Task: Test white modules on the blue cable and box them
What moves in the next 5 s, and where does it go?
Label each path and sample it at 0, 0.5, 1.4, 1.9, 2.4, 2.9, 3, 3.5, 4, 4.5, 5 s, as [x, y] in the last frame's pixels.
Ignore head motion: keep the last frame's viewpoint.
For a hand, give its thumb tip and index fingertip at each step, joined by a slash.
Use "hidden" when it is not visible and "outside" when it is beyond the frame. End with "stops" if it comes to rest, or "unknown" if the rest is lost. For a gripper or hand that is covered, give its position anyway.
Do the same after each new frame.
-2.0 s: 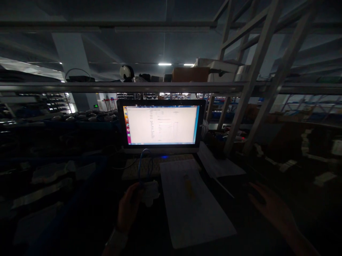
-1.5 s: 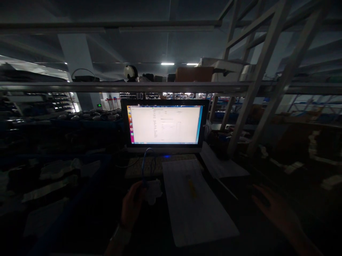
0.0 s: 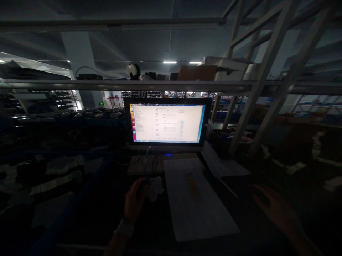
blue cable: [146, 159] [145, 159] [121, 163] stops
yellow marker pen: [193, 186] [193, 186] [195, 188] [212, 170] [207, 173] [207, 175] [205, 176] [203, 182] [203, 178] [202, 176] [201, 175]
left hand: [146, 186]/[146, 181] [145, 185]/[144, 181] [135, 181]/[129, 180] stops
right hand: [252, 195]/[252, 186] [252, 195]/[253, 186] [188, 185]/[197, 189] [207, 168]/[206, 171] [205, 169]/[203, 173] [204, 169]/[204, 175] [202, 171]/[204, 177] [198, 176]/[202, 180] [197, 174]/[204, 182] [198, 173]/[198, 176] [200, 172]/[198, 173]

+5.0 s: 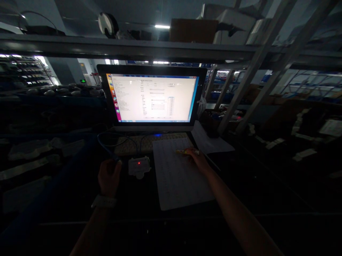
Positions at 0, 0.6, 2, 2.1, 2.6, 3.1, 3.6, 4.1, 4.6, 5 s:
yellow marker pen: [188, 152] [187, 151] [180, 179] [180, 181] [180, 184] [179, 173] [188, 163] [197, 201] [198, 200] [200, 189]
right hand: [187, 149]/[185, 151] [187, 150]/[184, 148] [180, 171]/[181, 172] [179, 174]/[180, 174] [179, 178]/[179, 178] [181, 166]/[180, 167] [186, 164]/[185, 162] [201, 211]/[191, 195] [196, 204]/[187, 191] [193, 189]/[188, 179]

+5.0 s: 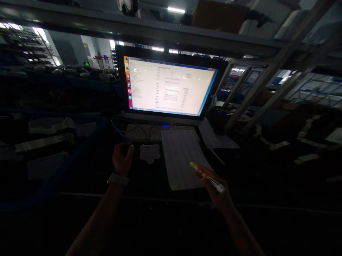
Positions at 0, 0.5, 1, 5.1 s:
blue cable: [115, 129] [116, 129] [115, 129] [128, 131]
yellow marker pen: [207, 178] [193, 178] [192, 179] hidden
right hand: [201, 177]/[196, 168] [182, 176]/[189, 181] [180, 178]/[187, 183] unknown

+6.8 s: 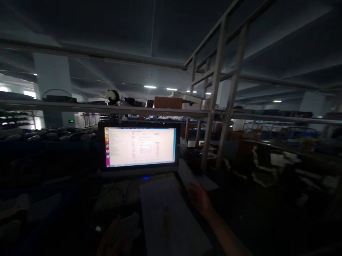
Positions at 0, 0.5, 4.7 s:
left hand: [121, 246]/[128, 232] [126, 238]/[131, 226] [126, 240]/[129, 225]
right hand: [196, 184]/[190, 184] [204, 187]/[200, 192] [208, 188]/[207, 196]

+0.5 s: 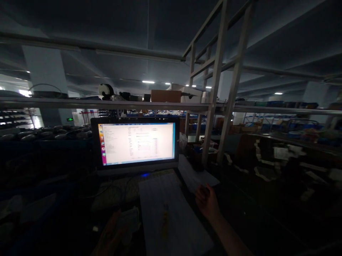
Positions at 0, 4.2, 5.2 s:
right hand: [205, 184]/[201, 189] [209, 184]/[208, 192] [209, 186]/[210, 194]

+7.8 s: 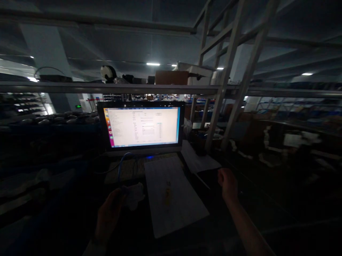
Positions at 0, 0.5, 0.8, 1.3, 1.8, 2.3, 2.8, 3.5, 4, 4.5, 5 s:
blue cable: [120, 165] [118, 167] [118, 167] [116, 166] [117, 166] [116, 167] [93, 169] [79, 177] [89, 177] [93, 178] [94, 177]
yellow marker pen: [168, 196] [168, 196] [168, 196] [168, 196] [168, 196] [168, 196] [168, 196] [169, 195] [184, 176] stops
left hand: [124, 196]/[122, 189] [125, 197]/[125, 189] [125, 197]/[125, 189] [125, 196]/[126, 189] [125, 196]/[126, 189] [125, 197]/[125, 189] [116, 195]/[115, 190] [112, 192]/[106, 190] stops
right hand: [221, 168]/[221, 173] [222, 184]/[221, 177] [221, 185]/[221, 177] [223, 185]/[222, 176] [223, 185]/[223, 176] [223, 185]/[222, 176] [224, 181]/[224, 173] [165, 189]/[173, 193] [182, 173]/[185, 179] stops

